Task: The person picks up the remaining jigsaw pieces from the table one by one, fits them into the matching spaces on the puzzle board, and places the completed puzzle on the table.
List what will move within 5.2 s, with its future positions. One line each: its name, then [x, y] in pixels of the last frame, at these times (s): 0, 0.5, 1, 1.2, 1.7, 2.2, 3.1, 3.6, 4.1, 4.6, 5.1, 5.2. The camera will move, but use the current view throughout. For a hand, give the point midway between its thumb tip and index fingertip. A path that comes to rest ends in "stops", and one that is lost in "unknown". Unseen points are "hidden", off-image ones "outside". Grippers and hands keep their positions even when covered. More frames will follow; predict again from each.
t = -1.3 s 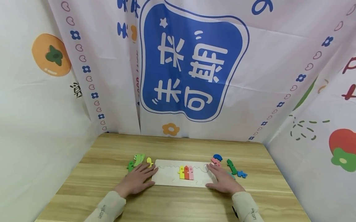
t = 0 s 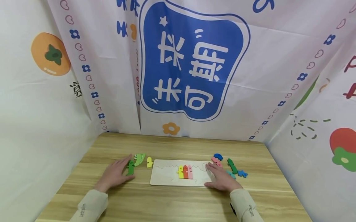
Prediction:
green crocodile leg puzzle piece: [131, 168] [131, 168] [132, 165] [134, 162] [142, 158] [151, 159] [175, 169] [176, 171] stops
left hand: [130, 165] [129, 166] [128, 164] [130, 161] [138, 157] [147, 159] [172, 169] [173, 172] [174, 174] [174, 174] [167, 169] [163, 166]

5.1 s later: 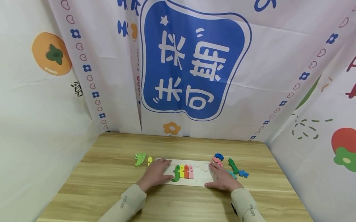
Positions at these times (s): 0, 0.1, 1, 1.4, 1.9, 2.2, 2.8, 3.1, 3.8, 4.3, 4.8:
yellow puzzle piece: [150, 160] [150, 160] [150, 160] [150, 160] [150, 160] [151, 162] [151, 161] [151, 158] [153, 150] [157, 154] [159, 156]
left hand: [168, 169] [163, 166] [135, 158] [138, 157] [148, 160] [148, 162] [149, 160] [148, 157] [148, 149] [153, 151] [156, 155]

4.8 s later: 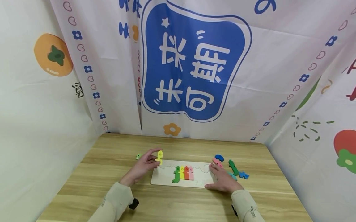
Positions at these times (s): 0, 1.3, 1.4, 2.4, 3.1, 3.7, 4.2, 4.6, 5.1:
yellow puzzle piece: [160, 157] [173, 170] stops
light green crocodile head piece: [138, 157] [138, 157] [138, 157] [138, 157] [138, 157] [143, 159] [144, 160] [147, 162] [149, 163]
left hand: [156, 156] [169, 170] [170, 170] [170, 170] [167, 168] [144, 155] [140, 159] [143, 160] [145, 160]

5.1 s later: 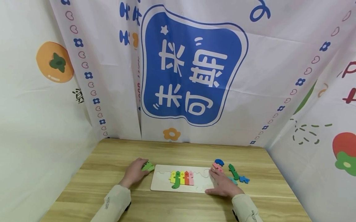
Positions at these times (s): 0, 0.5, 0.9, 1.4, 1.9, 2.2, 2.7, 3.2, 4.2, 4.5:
light green crocodile head piece: [149, 167] [158, 170] [161, 172] [164, 176] stops
left hand: [144, 165] [155, 168] [158, 171] [161, 174] [162, 176] [163, 176] [162, 175] [163, 176] [156, 175] [155, 177]

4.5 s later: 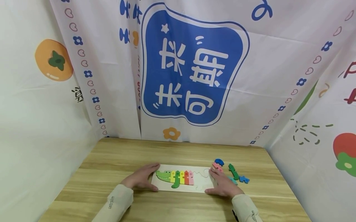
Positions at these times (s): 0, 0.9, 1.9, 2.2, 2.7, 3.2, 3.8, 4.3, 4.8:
pink puzzle piece: [217, 167] [217, 167] [220, 167] [221, 166] [219, 165] [218, 165] [213, 167] [211, 168] [202, 174]
right hand: [202, 180] [205, 173] [218, 169] [219, 167] [215, 160] [212, 160] [207, 162] [204, 163] [196, 169]

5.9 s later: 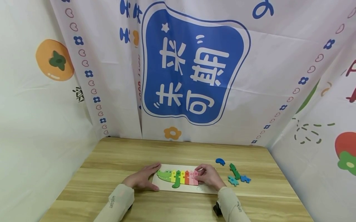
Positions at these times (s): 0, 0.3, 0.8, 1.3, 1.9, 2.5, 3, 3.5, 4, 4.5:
dark green crocodile leg piece: [235, 171] [235, 171] [235, 171] [235, 171] [235, 171] [235, 171] [235, 172] [232, 172] [233, 167] [225, 164]
right hand: [190, 174] [190, 175] [190, 176] [192, 174] [204, 179] [209, 173] [227, 171] [228, 173] [227, 168] [222, 160]

